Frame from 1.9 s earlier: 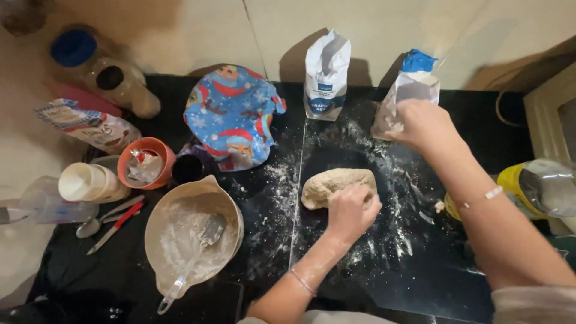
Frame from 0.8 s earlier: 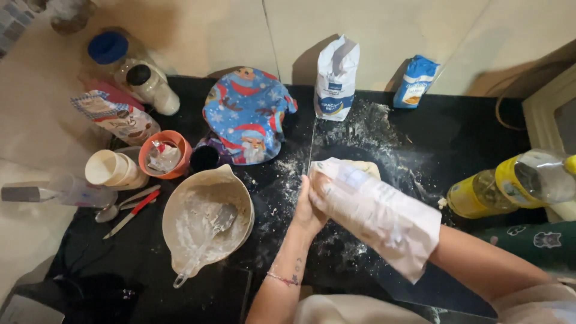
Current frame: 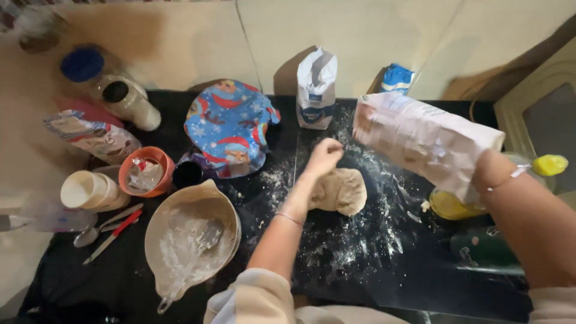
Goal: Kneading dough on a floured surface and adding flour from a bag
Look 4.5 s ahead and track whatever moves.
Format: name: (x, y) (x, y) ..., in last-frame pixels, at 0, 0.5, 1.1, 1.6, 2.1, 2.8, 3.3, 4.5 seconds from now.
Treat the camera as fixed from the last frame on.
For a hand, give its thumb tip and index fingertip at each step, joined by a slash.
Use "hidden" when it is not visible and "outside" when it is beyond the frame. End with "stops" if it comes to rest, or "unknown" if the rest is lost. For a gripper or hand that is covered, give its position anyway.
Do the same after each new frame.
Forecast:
lump of pale dough: (338, 191) (326, 194) (289, 201) (335, 194) (346, 182) (341, 187) (342, 213) (331, 200)
beige paper flour bag: (425, 144) (414, 132) stops
left hand: (343, 156)/(342, 147) (352, 205)/(354, 194) (277, 217)/(266, 199) (350, 235)/(357, 197) (342, 171)/(346, 165) (336, 181)/(331, 162) (338, 230)/(345, 213) (363, 241)/(352, 205)
right hand: (362, 135)/(365, 140) (427, 89)/(427, 94) (328, 163)/(328, 163) (343, 152)/(342, 148) (345, 192)/(344, 189) (346, 210)/(351, 200) (345, 236)/(345, 212) (354, 204)/(357, 202)

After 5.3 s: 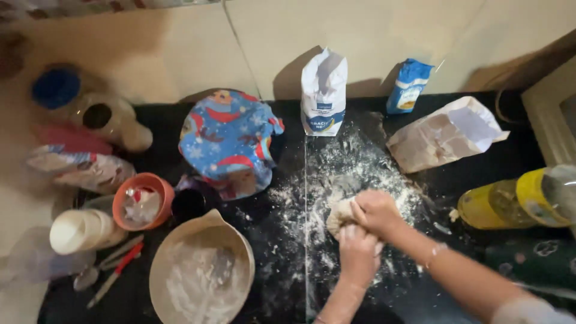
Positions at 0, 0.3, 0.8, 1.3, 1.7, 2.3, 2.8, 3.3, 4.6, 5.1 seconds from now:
lump of pale dough: (345, 217) (354, 205) (349, 208) (352, 205) (354, 208) (353, 209) (353, 205) (353, 213) (347, 206) (362, 219)
left hand: (383, 238)/(374, 230) (376, 250)/(374, 233) (375, 242)/(371, 224) (379, 249)/(372, 227) (379, 250)/(369, 228) (379, 248)/(370, 230) (376, 248)/(367, 228) (372, 252)/(361, 235) (344, 222)/(337, 210) (354, 232)/(324, 214)
right hand: (347, 206)/(359, 209) (340, 155)/(347, 161) (352, 194)/(370, 214) (351, 172)/(358, 183) (350, 162)/(358, 173) (343, 194)/(351, 202) (344, 165)/(353, 179) (353, 195)/(360, 206) (339, 184)/(340, 191) (366, 168)/(379, 173)

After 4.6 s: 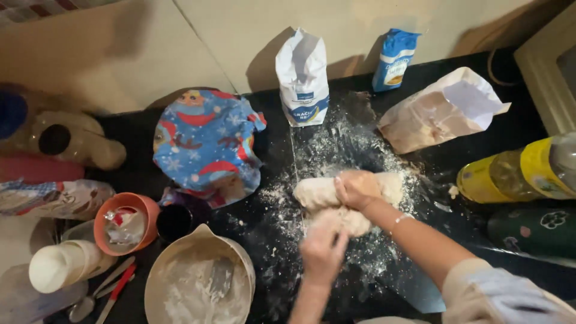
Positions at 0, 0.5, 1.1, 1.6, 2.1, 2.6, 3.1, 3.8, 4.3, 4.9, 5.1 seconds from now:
lump of pale dough: (347, 202) (365, 217) (357, 208) (358, 207) (360, 204) (356, 199) (368, 205) (355, 211) (362, 203) (363, 200) (375, 208)
left hand: (346, 227)/(338, 215) (358, 233)/(324, 216) (371, 244)/(358, 219) (372, 234)/(358, 222) (376, 237)/(359, 223) (375, 236)/(362, 225) (377, 241)/(359, 238) (373, 244)/(359, 231) (370, 239)/(352, 232) (375, 230)/(332, 221) (383, 238)/(339, 222)
right hand: (335, 180)/(338, 186) (363, 161)/(377, 163) (336, 150)/(344, 151) (337, 131)/(343, 146) (337, 170)/(347, 189) (319, 145)/(328, 153) (325, 191)/(339, 202) (309, 184)/(331, 194) (316, 193)/(329, 201) (312, 199)/(334, 198) (348, 227)/(368, 227)

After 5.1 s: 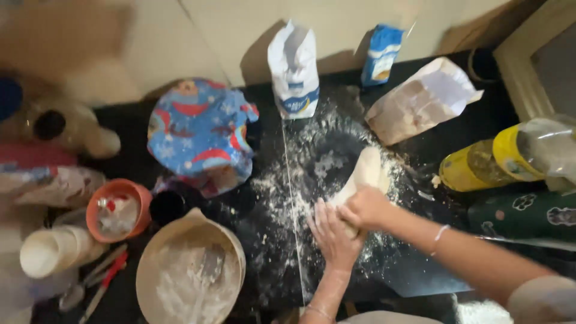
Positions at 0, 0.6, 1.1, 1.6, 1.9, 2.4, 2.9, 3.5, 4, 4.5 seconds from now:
lump of pale dough: (361, 189) (344, 178) (353, 188) (354, 203) (350, 187) (338, 179) (345, 187) (334, 187) (350, 206) (345, 195)
left hand: (368, 217)/(326, 201) (360, 218)/(318, 202) (360, 227)/(326, 200) (365, 235)/(338, 204) (361, 222)/(327, 203) (361, 225)/(330, 209) (362, 225)/(329, 211) (359, 230)/(326, 214) (333, 213)/(304, 184) (336, 197)/(327, 178)
right hand: (336, 208)/(355, 209) (291, 157)/(298, 160) (343, 188)/(355, 190) (343, 173)/(358, 184) (333, 171)/(337, 176) (302, 113)/(310, 121) (326, 188)/(339, 197) (303, 129)/(311, 131) (329, 200)/(332, 201) (367, 163)/(363, 169)

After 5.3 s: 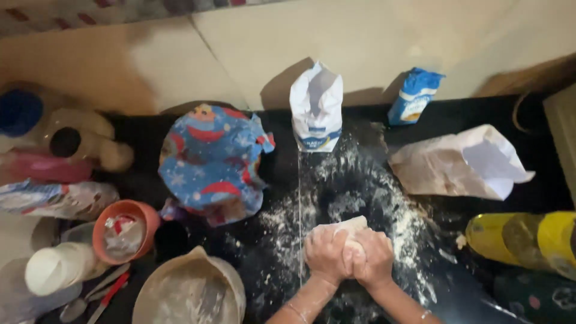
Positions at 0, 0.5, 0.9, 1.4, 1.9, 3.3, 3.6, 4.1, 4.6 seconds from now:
lump of pale dough: (348, 239) (351, 219) (354, 276) (350, 252) (345, 220) (351, 232) (352, 257) (355, 251) (350, 216)
left hand: (351, 243)/(344, 234) (351, 181)/(343, 178) (350, 253)/(343, 239) (354, 248)/(343, 238) (357, 191)/(346, 190) (341, 201)/(332, 190) (354, 217)/(347, 219) (362, 253)/(352, 226) (357, 186)/(345, 179)
right hand: (357, 248)/(354, 241) (360, 184)/(358, 183) (348, 264)/(346, 246) (351, 248)/(351, 234) (358, 194)/(361, 207) (346, 197)/(346, 188) (360, 214)/(358, 223) (358, 253)/(352, 229) (360, 189)/(363, 199)

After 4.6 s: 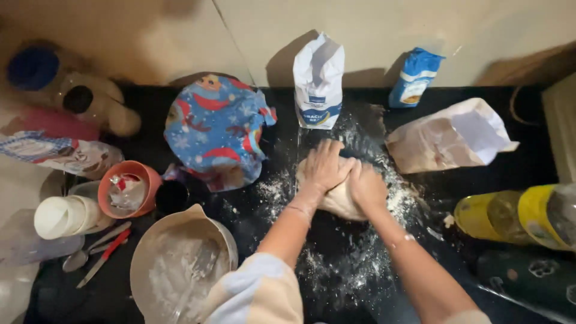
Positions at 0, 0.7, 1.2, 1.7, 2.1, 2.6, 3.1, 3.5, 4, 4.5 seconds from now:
lump of pale dough: (342, 193) (322, 252) (341, 220) (336, 212) (338, 238) (337, 216) (342, 204) (352, 241) (346, 221) (345, 197)
left hand: (350, 162)/(340, 156) (321, 251)/(322, 263) (345, 196)/(343, 204) (328, 162)/(324, 166) (352, 253)/(341, 258) (346, 211)/(341, 218) (352, 174)/(338, 172) (344, 217)/(342, 229) (354, 211)/(345, 214) (354, 166)/(347, 161)
right hand: (353, 166)/(356, 178) (325, 258)/(322, 244) (352, 198)/(352, 191) (361, 199)/(364, 201) (361, 221)/(358, 225) (351, 199)/(360, 212) (361, 175)/(365, 183) (364, 221)/(359, 209) (355, 205)/(356, 192) (356, 181)/(368, 183)

